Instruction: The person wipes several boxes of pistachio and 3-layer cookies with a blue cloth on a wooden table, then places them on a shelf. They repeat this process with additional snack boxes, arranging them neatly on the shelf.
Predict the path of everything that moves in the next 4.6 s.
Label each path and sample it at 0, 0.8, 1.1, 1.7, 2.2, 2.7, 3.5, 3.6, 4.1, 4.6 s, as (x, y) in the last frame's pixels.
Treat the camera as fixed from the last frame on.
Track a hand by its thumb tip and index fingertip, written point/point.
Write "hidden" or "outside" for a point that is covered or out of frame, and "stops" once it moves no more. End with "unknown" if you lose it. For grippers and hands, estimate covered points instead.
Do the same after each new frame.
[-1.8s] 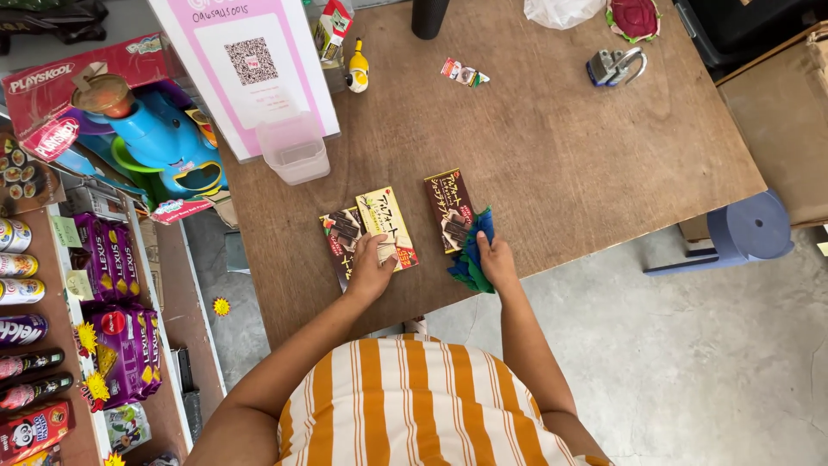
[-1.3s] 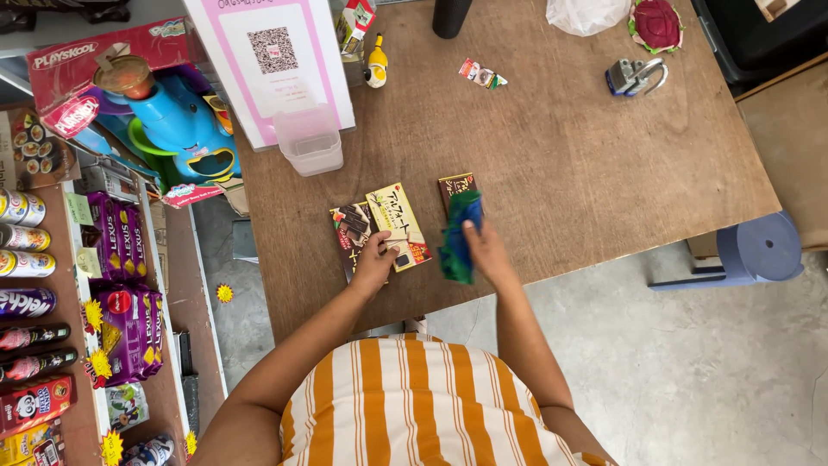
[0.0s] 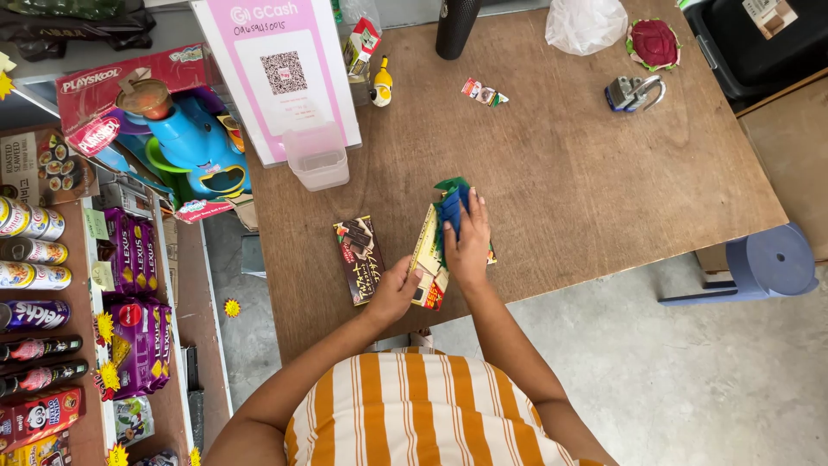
blue and green cloth: (450, 211) (433, 250) (459, 262) (532, 255) (462, 223) (385, 251) (373, 260) (376, 252) (406, 238) (406, 238)
cream Alfort chocolate box: (430, 258) (422, 225) (441, 232) (485, 215) (469, 218) stops
brown Alfort chocolate box: (360, 259) (360, 259) (360, 259) (360, 259) (360, 259) (360, 262) (355, 219) (357, 215) (393, 227) (481, 217)
left hand: (422, 271)/(426, 264) (404, 247)/(408, 242) (419, 247)/(421, 247) (464, 248)/(450, 222) (396, 245)/(380, 224) (355, 269)/(346, 261) (350, 245)/(359, 233) (356, 245)/(364, 236) (378, 228)/(378, 218) (468, 248)/(461, 229)
right hand: (448, 223)/(460, 198) (429, 249)/(428, 242) (458, 258)/(457, 260) (538, 255)/(536, 251) (467, 228)/(461, 216) (389, 254)/(380, 254) (371, 289)/(366, 256) (379, 277)/(375, 243) (437, 253)/(421, 242) (499, 238)/(500, 223)

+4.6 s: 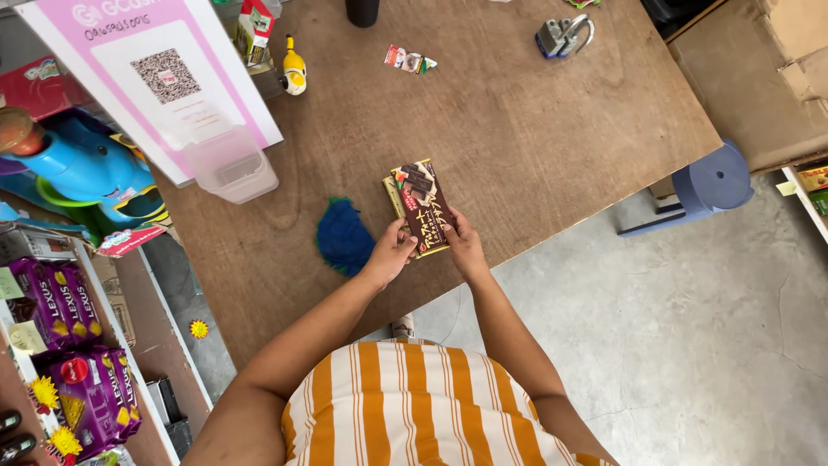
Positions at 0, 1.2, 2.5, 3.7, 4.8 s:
left hand: (416, 238)/(407, 219) (421, 234)/(406, 214) outside unknown
right hand: (445, 224)/(444, 206) (432, 223)/(434, 199) outside outside unknown

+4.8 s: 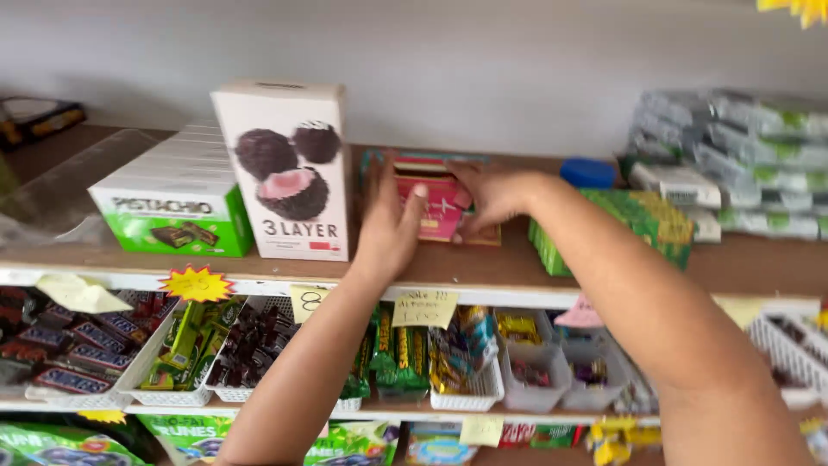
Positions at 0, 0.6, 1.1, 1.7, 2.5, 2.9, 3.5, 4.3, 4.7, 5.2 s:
cream Alfort chocolate box: hidden hidden hidden hidden (652, 412) outside outside outside hidden hidden
brown Alfort chocolate box: hidden hidden hidden hidden (659, 427) outside outside hidden hidden hidden
pink Alfort chocolate box: hidden hidden hidden hidden (664, 453) outside outside hidden hidden hidden
pink Alfort chocolate box: (442, 210) (441, 209) (444, 216) (452, 178) outside outside outside hidden hidden hidden
left hand: (420, 188)/(386, 149) (431, 200)/(388, 161) (419, 196)/(376, 163) (434, 206)/(399, 155) outside/(671, 413) outside outside outside unknown
right hand: (458, 244)/(451, 159) (459, 240)/(444, 158) (461, 247)/(453, 172) (476, 201)/(489, 153) outside/(698, 461) outside outside unknown

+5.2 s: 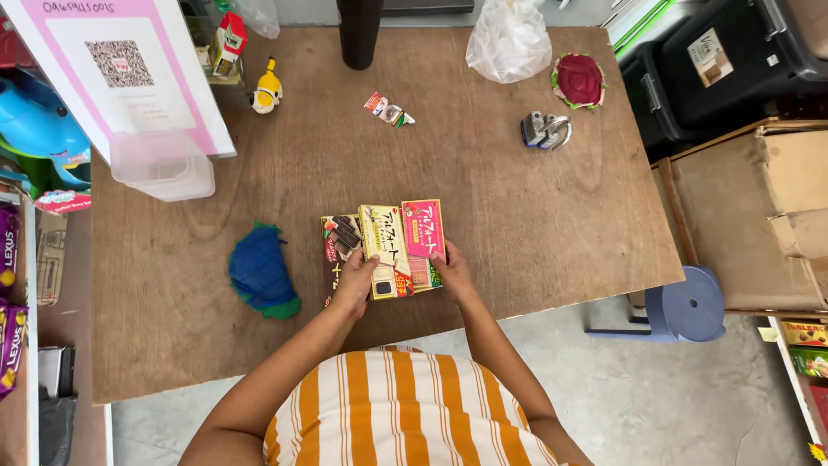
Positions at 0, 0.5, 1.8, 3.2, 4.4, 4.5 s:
blue and green cloth: (263, 271) (263, 271) (263, 271) (265, 259) (292, 231) (286, 263)
cream Alfort chocolate box: (386, 251) (429, 260) (450, 243) (176, 275) (267, 271) (257, 254)
pink Alfort chocolate box: (406, 242) (402, 218) (468, 245) stops
pink Alfort chocolate box: (424, 242) (423, 211) (501, 234) (501, 244) stops
left hand: (377, 256)/(379, 248) (419, 264)/(421, 255) (440, 242)/(444, 239) (168, 288)/(168, 276) (251, 285)/(261, 271) (240, 273)/(248, 262)
right hand: (431, 252)/(432, 241) (447, 252)/(445, 243) (513, 246)/(520, 233) (259, 267)/(263, 252) (276, 247)/(291, 217) (261, 271)/(277, 238)

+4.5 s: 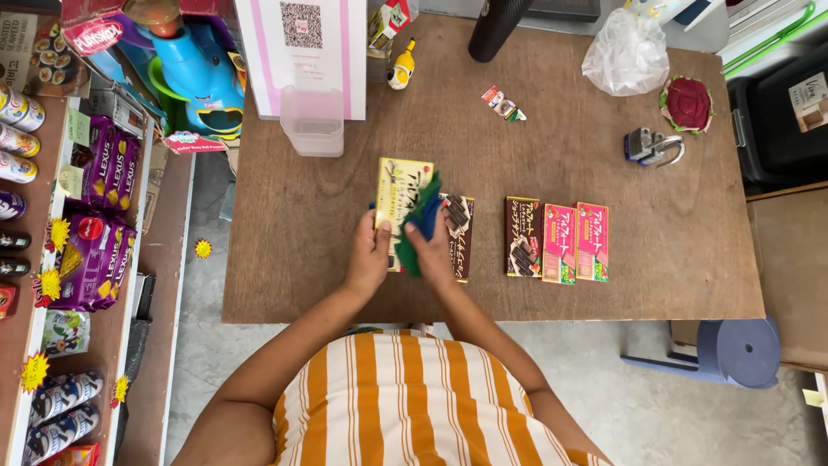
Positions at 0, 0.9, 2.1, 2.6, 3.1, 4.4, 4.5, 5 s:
blue and green cloth: (420, 223) (480, 237) (545, 253) (541, 254) (604, 233) (481, 220) (479, 225) (475, 240)
cream Alfort chocolate box: (402, 210) (403, 229) (420, 231) (420, 231) (420, 231) (420, 231) hidden hidden
brown Alfort chocolate box: (523, 237) (523, 237) (527, 224) (536, 215) (537, 222) (393, 230) (400, 233) (404, 232)
left hand: (389, 223)/(393, 216) (395, 236)/(386, 220) (520, 236)/(503, 223) (530, 236)/(519, 228) (528, 224)/(532, 219) (376, 228)/(380, 221) (385, 232)/(388, 222) (390, 234)/(383, 215)
right hand: (408, 225)/(421, 199) (492, 236)/(490, 229) (556, 255)/(554, 246) (563, 248)/(548, 244) (603, 246)/(591, 238) (487, 221)/(484, 216) (484, 226)/(480, 222) (483, 241)/(480, 236)

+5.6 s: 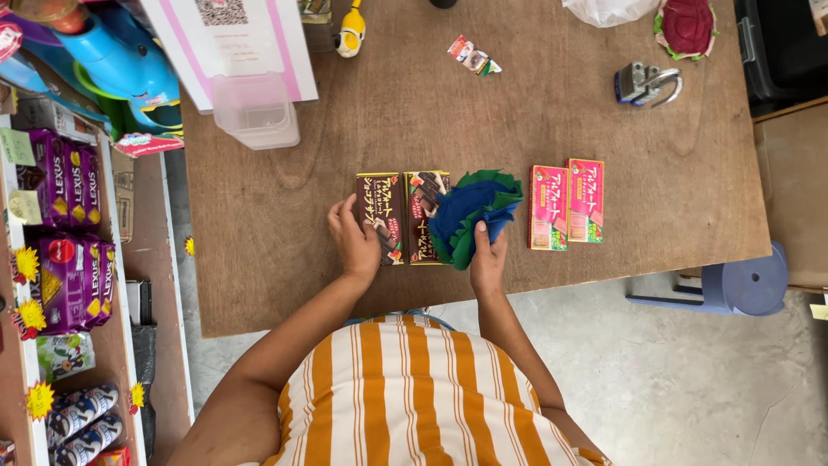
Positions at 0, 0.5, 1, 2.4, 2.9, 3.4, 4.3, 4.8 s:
blue and green cloth: (474, 215) (584, 234) (575, 229) (534, 224) (526, 231) (605, 224) (637, 239) (655, 217)
pink Alfort chocolate box: (549, 207) (549, 207) (541, 195) (502, 195) (491, 204) stops
pink Alfort chocolate box: (586, 201) (586, 201) (586, 201) (586, 201) (586, 201) (586, 201) (572, 211) (599, 242)
left hand: (367, 223)/(353, 196) (512, 222)/(511, 194) (535, 209)/(527, 196) (502, 199)/(501, 189) (509, 228)/(492, 197) (565, 224)/(557, 194) (566, 219)/(569, 216) (591, 263)/(603, 242)
right hand: (482, 224)/(477, 213) (587, 245)/(584, 232) (584, 231)/(589, 222) (535, 221)/(534, 210) (528, 232)/(528, 226) (611, 228)/(602, 233) (634, 249)/(620, 246) (636, 226)/(671, 207)

